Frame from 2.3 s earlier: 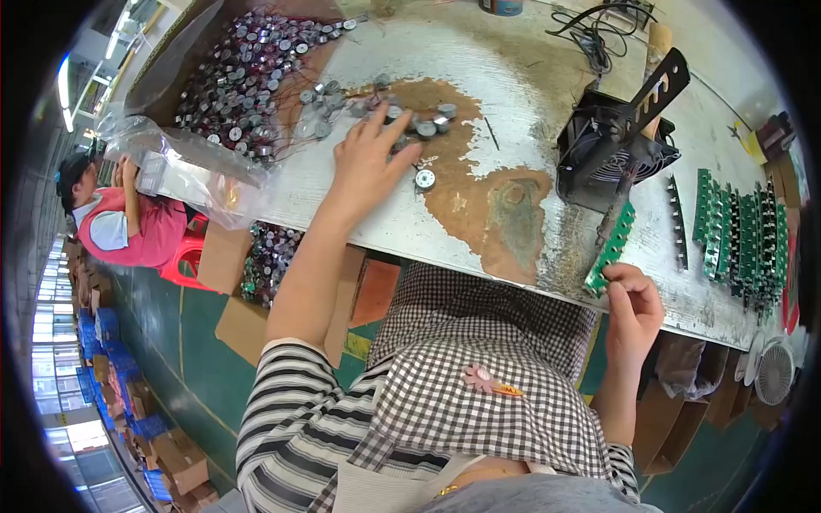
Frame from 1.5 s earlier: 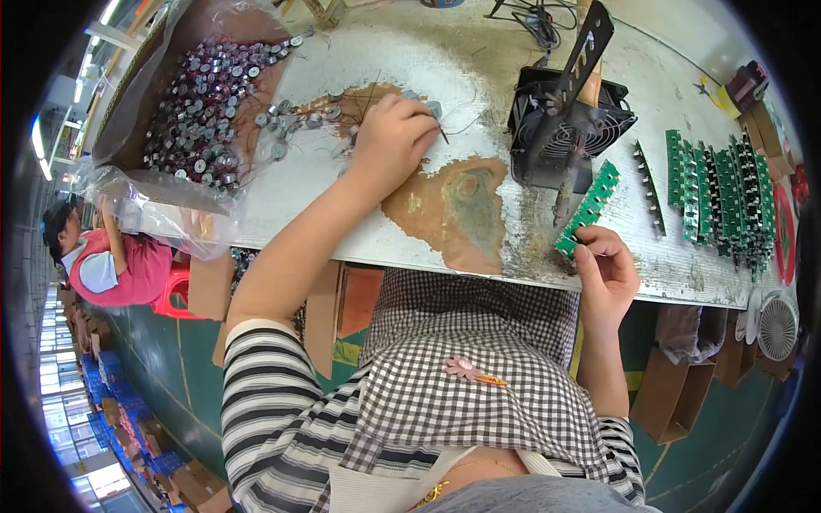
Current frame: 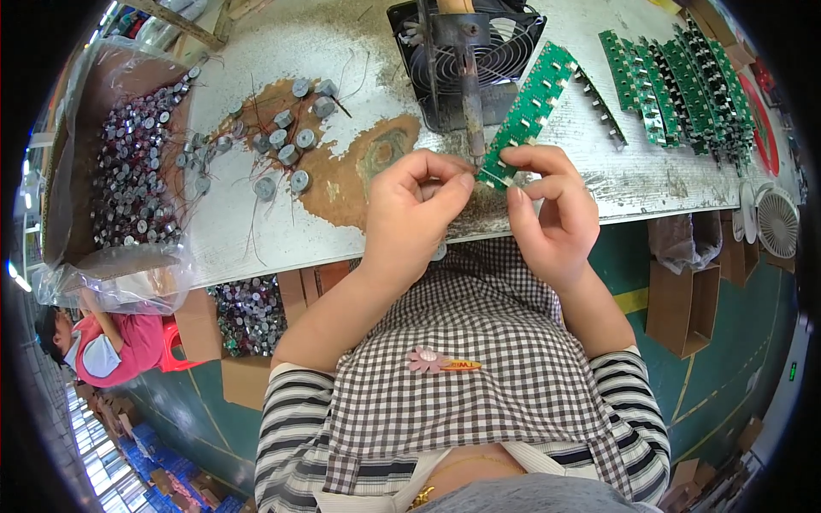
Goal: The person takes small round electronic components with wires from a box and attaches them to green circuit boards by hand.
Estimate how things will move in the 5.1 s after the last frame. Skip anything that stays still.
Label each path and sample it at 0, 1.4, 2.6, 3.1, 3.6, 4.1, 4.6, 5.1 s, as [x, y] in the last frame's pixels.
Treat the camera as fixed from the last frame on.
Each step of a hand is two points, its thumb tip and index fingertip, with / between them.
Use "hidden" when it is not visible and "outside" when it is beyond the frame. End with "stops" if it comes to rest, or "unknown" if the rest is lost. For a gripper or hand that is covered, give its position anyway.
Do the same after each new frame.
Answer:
green circuit board strip: [527, 115] [523, 125] [528, 146] [529, 150] [516, 147] stops
round wired metal component: [437, 250] hidden [407, 124] stops
left hand: [467, 180]/[464, 179] [468, 175]/[463, 175] [368, 64]/[359, 62] [353, 57]/[351, 63] [450, 191]/[447, 192] [456, 175]/[453, 177] [458, 174]/[453, 177] [466, 179]/[461, 179]
right hand: [510, 190]/[527, 194] [506, 189]/[522, 194] [531, 170]/[536, 175] [530, 179]/[537, 182] [503, 192]/[514, 193] [504, 194]/[519, 196] [502, 196]/[515, 195] [500, 190]/[513, 189]

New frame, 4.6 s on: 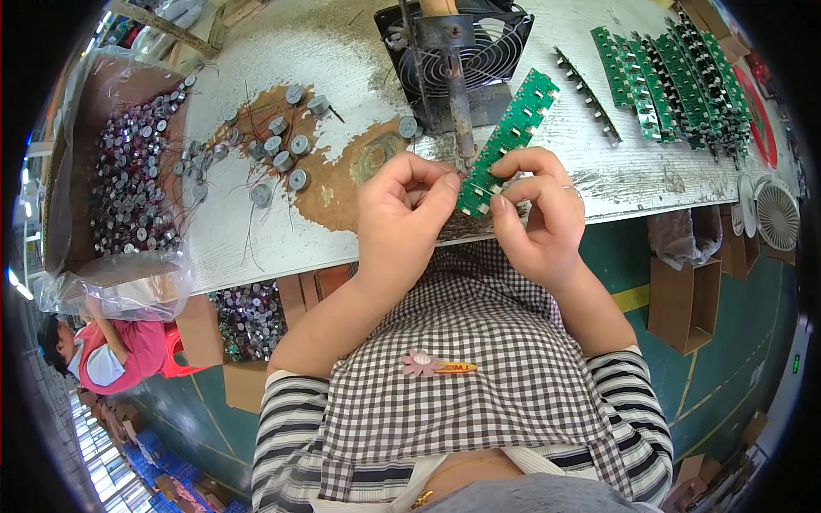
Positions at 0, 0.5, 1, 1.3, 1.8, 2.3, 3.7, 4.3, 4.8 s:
green circuit board strip: [508, 142] [506, 144] [503, 147] [511, 169] [504, 166] [496, 162] [495, 166] stops
round wired metal component: [257, 149] [257, 149] [257, 149] [257, 149] [313, 193] [392, 254] hidden hidden hidden
left hand: [452, 176]/[447, 180] [460, 181]/[455, 182] [463, 190]/[452, 191] [372, 141]/[342, 117] [256, 108]/[256, 110] [382, 185]/[388, 184] [461, 194]/[453, 195] [463, 190]/[453, 189] [459, 201]/[449, 200]
right hand: [497, 197]/[510, 196] [494, 191]/[507, 190] [493, 193]/[505, 193] [537, 171]/[534, 174] [528, 169]/[527, 172] [511, 181]/[514, 179] [496, 200]/[507, 199] stops

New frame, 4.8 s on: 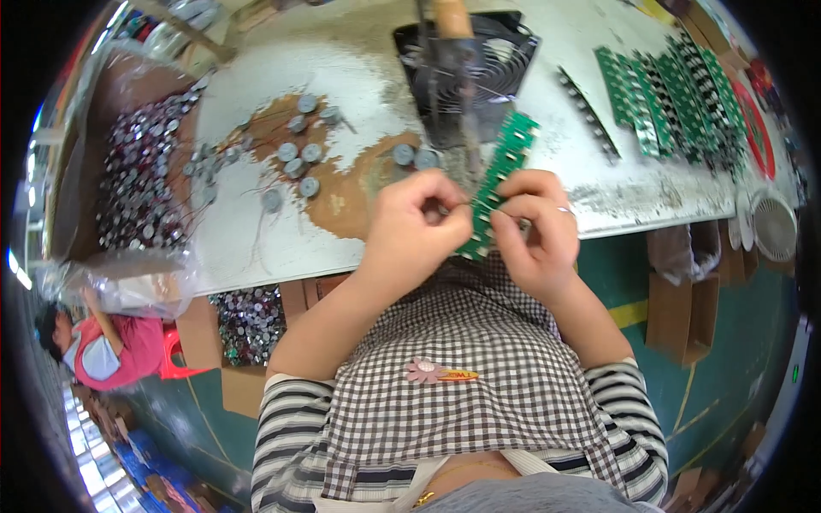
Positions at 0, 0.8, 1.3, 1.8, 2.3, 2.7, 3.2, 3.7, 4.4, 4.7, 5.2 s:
green circuit board strip: [498, 183] [494, 198] [485, 194] [490, 191] [491, 195] [488, 192] [492, 187] [492, 198] [495, 211] [484, 210] [484, 209]
round wired metal component: [331, 115] [331, 115] [331, 115] [331, 115] [331, 115] [331, 115] [331, 115] [331, 115] [331, 115] [331, 115] [353, 185]
left hand: [466, 213]/[457, 212] [280, 85]/[284, 88] [439, 201]/[437, 205] [464, 199]/[463, 201] [407, 172]/[403, 161] [462, 205]/[457, 200] [468, 200]/[461, 200] [471, 199]/[463, 200] [466, 199]/[458, 191] [318, 114]/[306, 114] [331, 130]/[328, 132]
right hand: [497, 211]/[507, 209] [520, 192]/[523, 194] [502, 203]/[508, 202] [502, 204]/[510, 203] [504, 206]/[512, 206] [500, 205]/[509, 204] [498, 203]/[509, 202] [501, 212]/[510, 209] [522, 196]/[529, 193] [525, 189]/[523, 191] [522, 188]/[524, 190]

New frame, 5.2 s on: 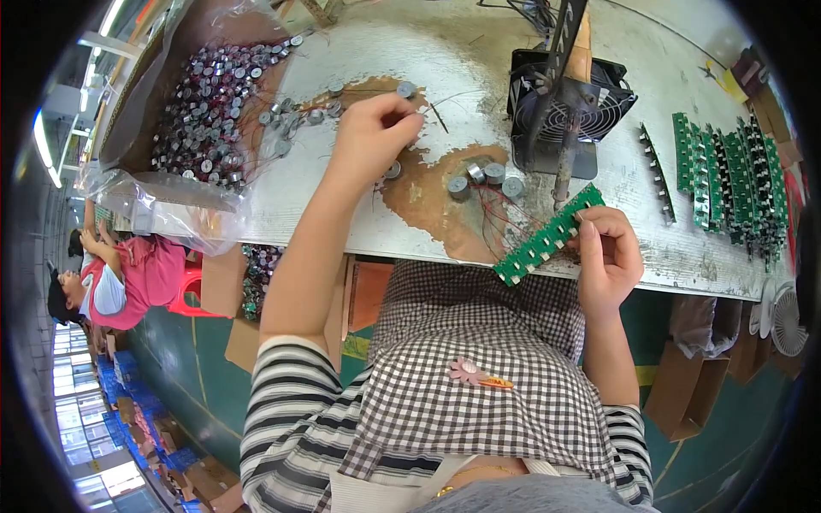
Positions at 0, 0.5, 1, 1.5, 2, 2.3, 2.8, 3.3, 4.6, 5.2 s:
green circuit board strip: [549, 235] [546, 233] [549, 236] [550, 235] [548, 237] [542, 242] stops
round wired metal component: [438, 179] [445, 269] hidden hidden hidden hidden [509, 199] [509, 199] hidden hidden
round wired metal component: [397, 106] [397, 106] [397, 106] [397, 106] [397, 106] [397, 106] [397, 106] [371, 105] hidden hidden
left hand: [425, 121]/[418, 122] [475, 218]/[476, 219] [540, 220]/[534, 220] [537, 218]/[529, 220] [541, 218]/[534, 219] [535, 227]/[529, 225] [389, 99]/[382, 88] [348, 83]/[342, 71] [534, 229]/[531, 222] [537, 220]/[533, 216]
right hand: [587, 224]/[588, 226] [569, 236]/[573, 237] [567, 239]/[577, 238] [559, 240]/[570, 239] [563, 235]/[571, 233] [553, 241]/[563, 240] [591, 226]/[593, 227] [591, 223]/[592, 227] [566, 238]/[575, 237] [564, 234]/[573, 234]

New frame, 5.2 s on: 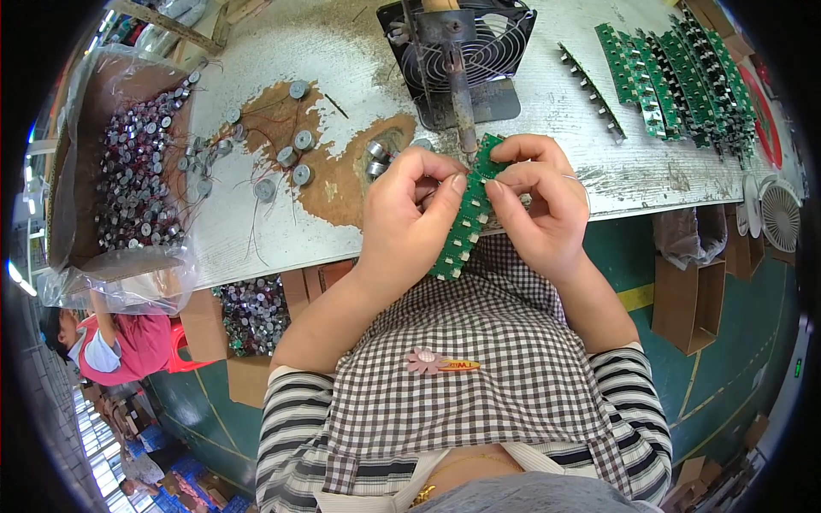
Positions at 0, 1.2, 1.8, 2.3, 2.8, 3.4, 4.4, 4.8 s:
green circuit board strip: [467, 208] [471, 211] [479, 218] [480, 214] [465, 222] [459, 225] stops
round wired metal component: [298, 90] [298, 90] [298, 90] [316, 136] [345, 200] hidden hidden hidden
left hand: [459, 180]/[454, 178] [459, 175]/[453, 171] [302, 108]/[287, 92] [288, 102]/[283, 99] [313, 155]/[298, 128] [449, 190]/[449, 191] [462, 182]/[457, 186] [462, 171]/[459, 175]
right hand: [493, 187]/[502, 184] [492, 181]/[499, 177] [518, 178]/[521, 178] [519, 167]/[521, 172] [525, 181]/[523, 179] [493, 203]/[501, 199] [496, 204]/[504, 200] [489, 187]/[498, 185]

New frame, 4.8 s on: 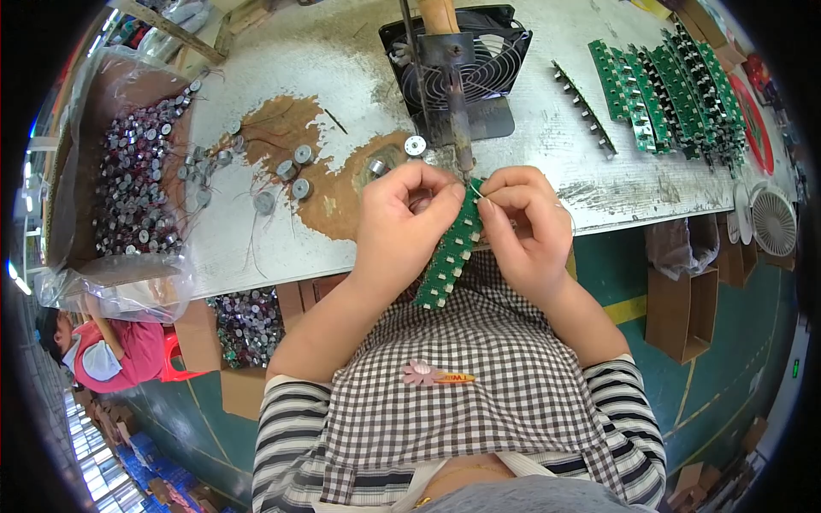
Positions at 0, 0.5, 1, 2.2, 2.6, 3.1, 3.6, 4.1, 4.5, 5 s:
green circuit board strip: [452, 244] [458, 245] [421, 240] [349, 216] [342, 227] [340, 219] [328, 222] [338, 211] [320, 267] hidden
left hand: [458, 188]/[455, 192] [420, 187]/[415, 162] [354, 254]/[356, 230] [325, 211]/[346, 199] [308, 209]/[337, 196] [300, 216]/[335, 202] [312, 223]/[333, 217] [326, 224]/[351, 223] [317, 282]/[340, 287] [212, 337]/[212, 333]
right hand: [484, 204]/[493, 202] [485, 213]/[497, 211] [501, 234]/[511, 224] [359, 214]/[375, 214] [358, 234]/[363, 228] [350, 217]/[362, 212] [345, 240]/[359, 242] [377, 244]/[379, 242] [368, 264]/[370, 257] [503, 233]/[491, 217]

